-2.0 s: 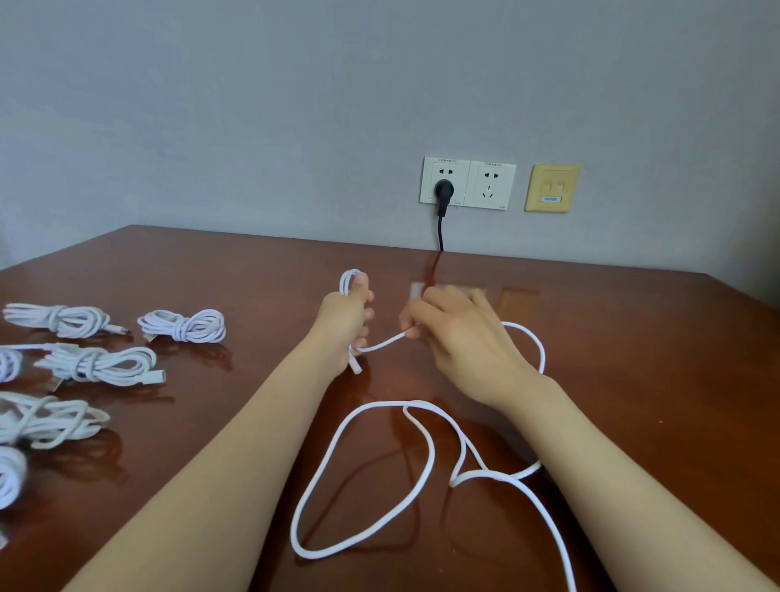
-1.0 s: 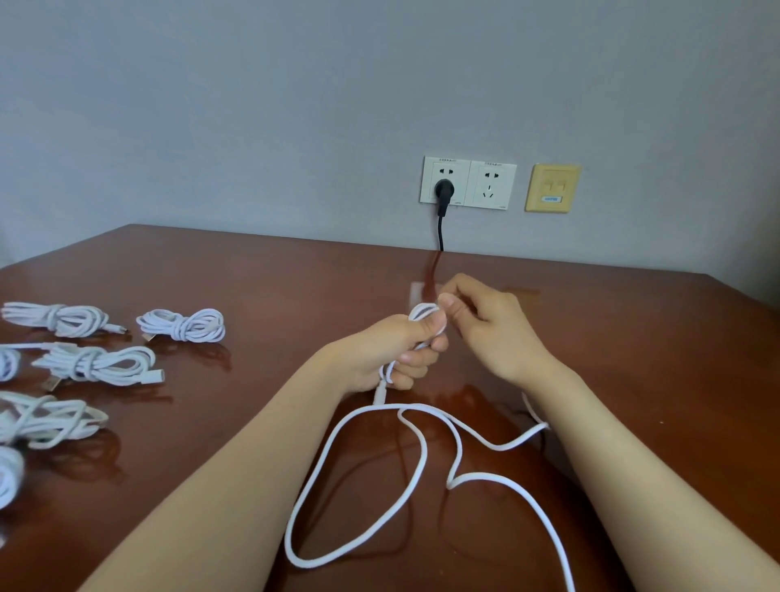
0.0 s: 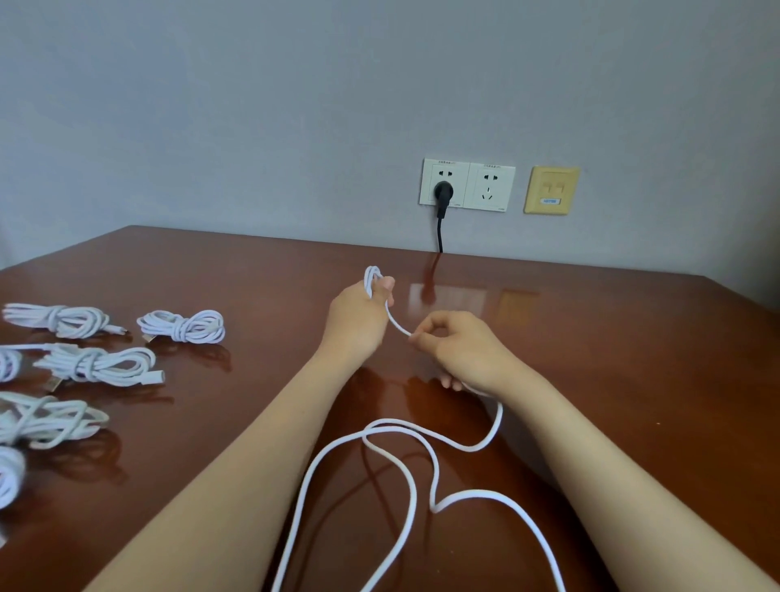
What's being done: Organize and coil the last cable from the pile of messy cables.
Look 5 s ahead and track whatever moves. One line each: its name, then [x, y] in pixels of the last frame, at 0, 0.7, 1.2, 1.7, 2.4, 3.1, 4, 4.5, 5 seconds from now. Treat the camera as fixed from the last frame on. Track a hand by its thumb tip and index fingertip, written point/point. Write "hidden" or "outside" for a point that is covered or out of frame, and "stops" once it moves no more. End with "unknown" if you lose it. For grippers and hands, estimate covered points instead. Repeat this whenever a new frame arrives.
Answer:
white USB cable: [396, 425] [395, 420] [404, 336] [406, 320] [397, 299] [354, 301] [401, 321] [414, 343] [382, 308]
left hand: [384, 274]/[391, 306] [333, 277]/[342, 291] unknown
right hand: [412, 329]/[413, 344] [399, 337]/[403, 346] [426, 299]/[427, 306] [436, 287]/[433, 303] [415, 304]/[421, 349] [386, 324]/[421, 369] [392, 314]/[408, 302] [419, 331]/[435, 319] [444, 310]/[443, 337]

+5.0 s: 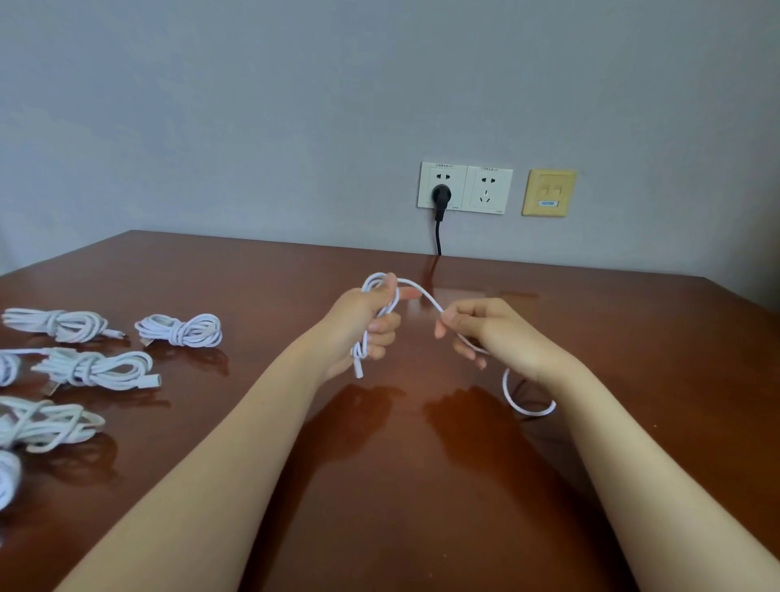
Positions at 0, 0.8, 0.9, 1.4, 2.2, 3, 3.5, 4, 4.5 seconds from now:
white USB cable: [378, 311] [375, 295] [370, 310] [340, 311] [398, 348] [378, 316] [360, 296] [339, 306] [408, 342]
left hand: [398, 273]/[425, 298] [387, 276]/[395, 302] [383, 273]/[395, 297] [346, 263]/[354, 285] [457, 319]/[419, 349] [408, 285]/[417, 311] [380, 268]/[382, 303] [345, 249]/[353, 276] [425, 258]/[439, 338]
right hand: [439, 313]/[439, 340] [405, 325]/[419, 351] [404, 325]/[417, 353] [407, 344]/[420, 359] [427, 315]/[441, 309] [418, 321]/[430, 346] [420, 326]/[436, 348] [417, 326]/[420, 347] [420, 303]/[454, 291]

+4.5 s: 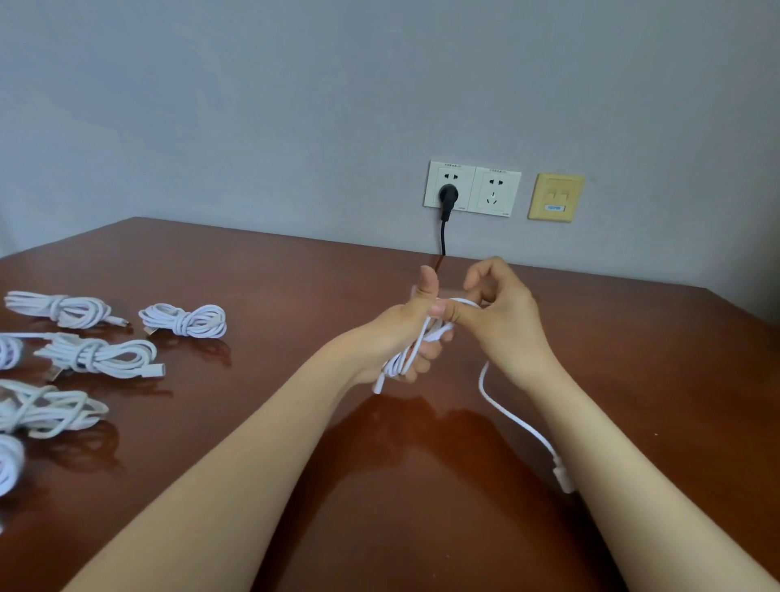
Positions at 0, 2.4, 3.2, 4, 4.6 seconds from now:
white USB cable: [414, 342] [433, 343] [464, 338] [443, 292] [422, 290]
left hand: [436, 258]/[446, 339] [457, 340]/[471, 364] [485, 320]/[471, 357] [439, 278]/[431, 311] [417, 280]/[408, 294]
right hand: [427, 303]/[463, 293] [447, 274]/[478, 320] [477, 289]/[481, 333] [448, 306]/[432, 313] [424, 332]/[412, 318]

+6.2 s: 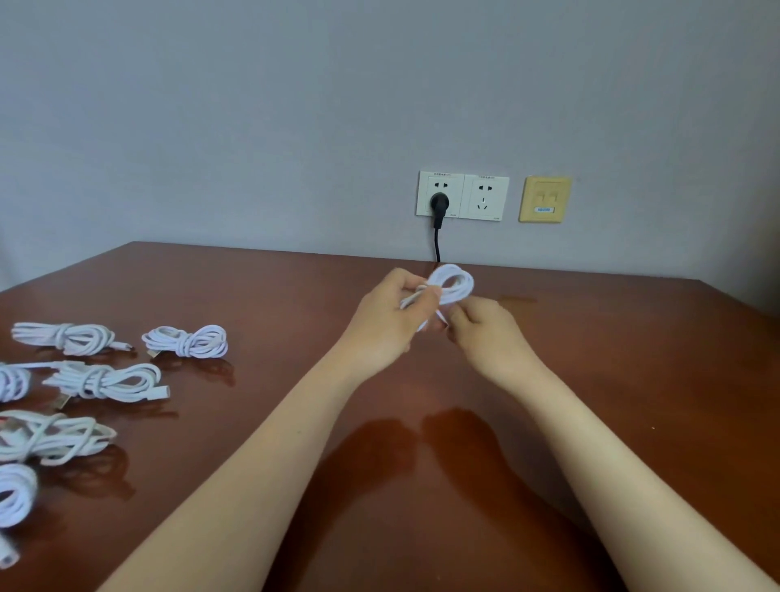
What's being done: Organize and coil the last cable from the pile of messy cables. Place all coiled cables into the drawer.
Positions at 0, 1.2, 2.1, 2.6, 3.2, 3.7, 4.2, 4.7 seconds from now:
white USB cable: [441, 290] [431, 302] [432, 298] [430, 308] [433, 314] [317, 338] [312, 344] [343, 341]
left hand: [433, 285]/[431, 294] [435, 300]/[438, 288] [440, 296]/[439, 272] [438, 310]/[448, 286] [437, 309]/[445, 278] [309, 328]/[288, 328] [253, 355]/[263, 357] [68, 356]/[76, 374]
right hand: [438, 299]/[435, 330] [452, 282]/[467, 279] [444, 289]/[445, 282] [445, 307]/[439, 310] [432, 282]/[436, 305] [307, 340]/[303, 351] [322, 353]/[309, 340] [195, 360]/[153, 374]

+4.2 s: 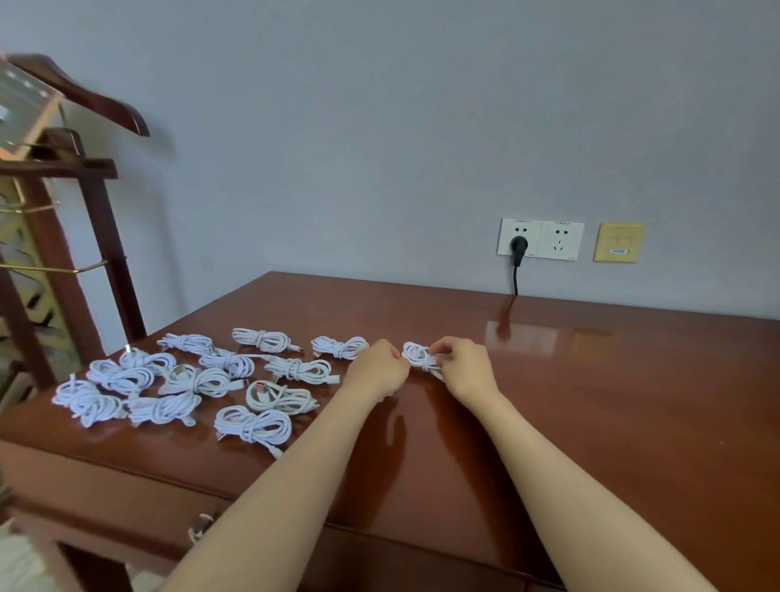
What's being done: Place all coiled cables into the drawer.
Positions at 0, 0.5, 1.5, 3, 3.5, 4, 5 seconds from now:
white USB cable: [420, 358] [443, 356] stops
wooden drawer: [207, 522] [207, 522] [206, 536] outside stops
coiled white cable: [88, 402] [88, 402] [88, 402] [76, 428] [56, 507] [73, 514] [51, 518]
coiled white cable: [163, 409] [163, 409] [163, 409] [136, 428] [108, 517] [140, 538] [161, 539]
coiled white cable: [121, 377] [121, 377] [121, 377] [121, 377] [121, 377] [121, 377] [111, 399]
coiled white cable: [200, 382] [200, 382] [200, 382] [200, 382] [200, 382] [200, 382] [170, 393]
left hand: [399, 358]/[402, 361] [319, 348]/[325, 358] [215, 529]/[175, 553] [61, 434]/[75, 409] [29, 532]/[55, 494] [63, 517]/[101, 473] [85, 396]/[104, 388]
right hand: [440, 362]/[429, 353] [380, 356]/[355, 363] [231, 526]/[213, 484] [147, 440]/[148, 400] [124, 582]/[116, 535] [125, 550]/[135, 509] [190, 399]/[182, 371]

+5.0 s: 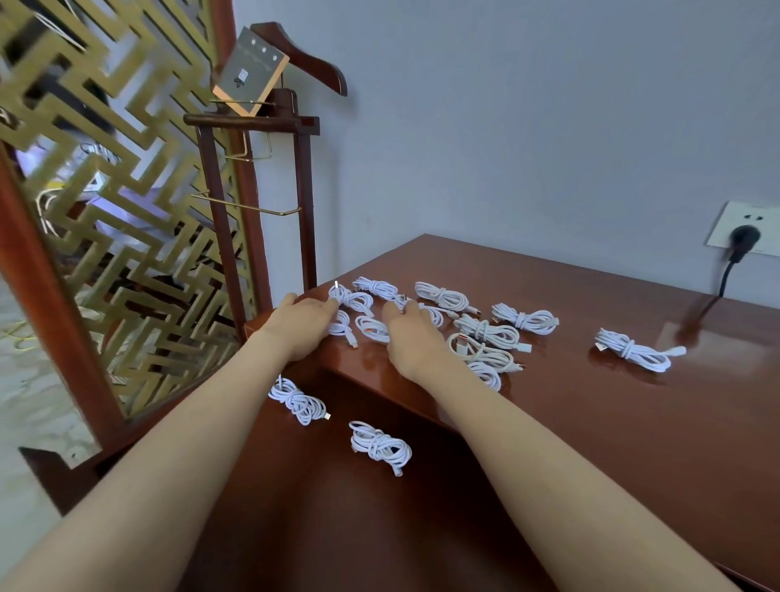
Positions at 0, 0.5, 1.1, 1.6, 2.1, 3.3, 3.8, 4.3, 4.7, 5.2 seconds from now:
coiled white cable: [338, 323] [282, 380] [265, 447] stops
coiled white cable: [378, 328] [353, 349] [338, 485] [348, 492] stops
coiled white cable: [352, 299] [352, 299] [352, 299] [352, 299] [360, 301] [245, 448] [223, 470] [220, 465] stops
coiled white cable: [484, 377] [484, 377] [484, 377] [451, 374] [427, 372] [314, 522] [314, 552] stops
coiled off-white cable: [484, 354] [484, 354] [484, 354] [484, 354] [484, 354] [484, 354] [484, 354] [484, 354] [487, 365] [484, 384]
coiled white cable: [489, 332] [489, 332] [489, 332] [489, 332] [489, 332] [489, 332] [489, 332] [489, 332] [483, 326] [506, 364]
left hand: [318, 317]/[329, 314] [263, 382]/[294, 372] [249, 444]/[283, 426] [294, 337]/[321, 350] [344, 320]/[363, 280] [209, 453]/[247, 438] [199, 468]/[250, 452] [411, 343]/[433, 337] [480, 363]/[491, 335] [469, 383]/[489, 368]
right hand: [401, 337]/[393, 311] [365, 357]/[368, 337] [339, 501]/[355, 483] [395, 380]/[367, 382] [438, 374]/[428, 352] [293, 542]/[321, 507] [300, 514]/[326, 494] [497, 333]/[485, 331] [500, 344]/[484, 345] [520, 366]/[523, 369]

